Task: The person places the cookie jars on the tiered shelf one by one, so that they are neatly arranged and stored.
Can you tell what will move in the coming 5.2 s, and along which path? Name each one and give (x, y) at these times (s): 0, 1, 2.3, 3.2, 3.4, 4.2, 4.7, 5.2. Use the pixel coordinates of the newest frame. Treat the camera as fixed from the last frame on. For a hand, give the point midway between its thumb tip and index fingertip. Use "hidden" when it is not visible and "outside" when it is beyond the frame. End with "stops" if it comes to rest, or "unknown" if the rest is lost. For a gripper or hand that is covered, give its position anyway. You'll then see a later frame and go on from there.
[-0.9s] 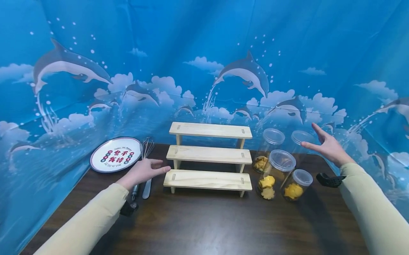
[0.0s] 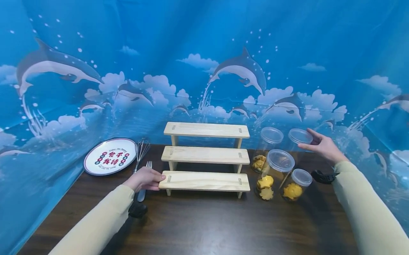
tall clear jar with heart cookie: (292, 149) (297, 145) (308, 102) (243, 93) (232, 94) (198, 104) stops
right hand: (299, 136) (305, 132) (322, 81) (251, 70) (238, 70) (197, 81) (195, 79) (201, 78)

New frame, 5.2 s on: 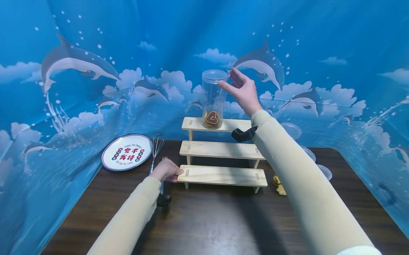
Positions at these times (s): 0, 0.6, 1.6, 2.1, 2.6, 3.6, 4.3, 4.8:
tall clear jar with brown cookies: (284, 142) (284, 142) (284, 142) (285, 145) (284, 144) (296, 127) (292, 106) (257, 102)
right hand: (222, 75) (269, 85) (303, 128) (290, 132) (289, 131) (306, 111) (303, 85) (264, 79)

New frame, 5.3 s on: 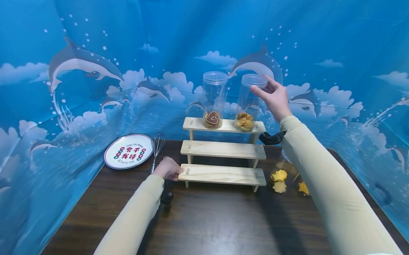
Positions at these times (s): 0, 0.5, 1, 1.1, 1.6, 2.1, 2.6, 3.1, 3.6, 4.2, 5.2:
tall clear jar with yellow cookies: (286, 169) (286, 169) (286, 169) (286, 169) (286, 169) (286, 168) (286, 168) (286, 168) (286, 168) (291, 163) (250, 130)
right hand: (254, 80) (259, 87) (279, 108) (282, 114) (294, 142) (292, 150) (291, 151) (291, 151) (291, 151) (296, 145) (254, 108)

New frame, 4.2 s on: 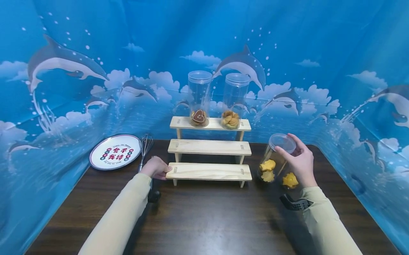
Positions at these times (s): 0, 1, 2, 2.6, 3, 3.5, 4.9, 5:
tall clear jar with yellow cookies: (275, 159) (235, 128) (200, 126) stops
right hand: (278, 141) (237, 105) (198, 104) (198, 102) (214, 109) (249, 130) (299, 165) (297, 166)

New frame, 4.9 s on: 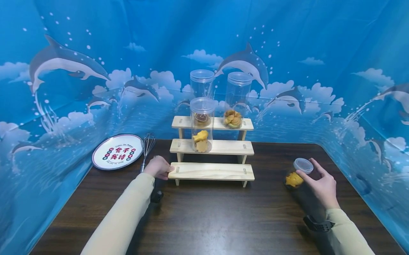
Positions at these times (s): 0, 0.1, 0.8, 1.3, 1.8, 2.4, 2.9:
small clear jar with yellow cookies: (298, 174) (299, 173) (295, 163) (279, 145) (252, 137) (234, 135) (233, 135)
right hand: (302, 164) (300, 166) (295, 156) (280, 136) (250, 127) (233, 127) (231, 126)

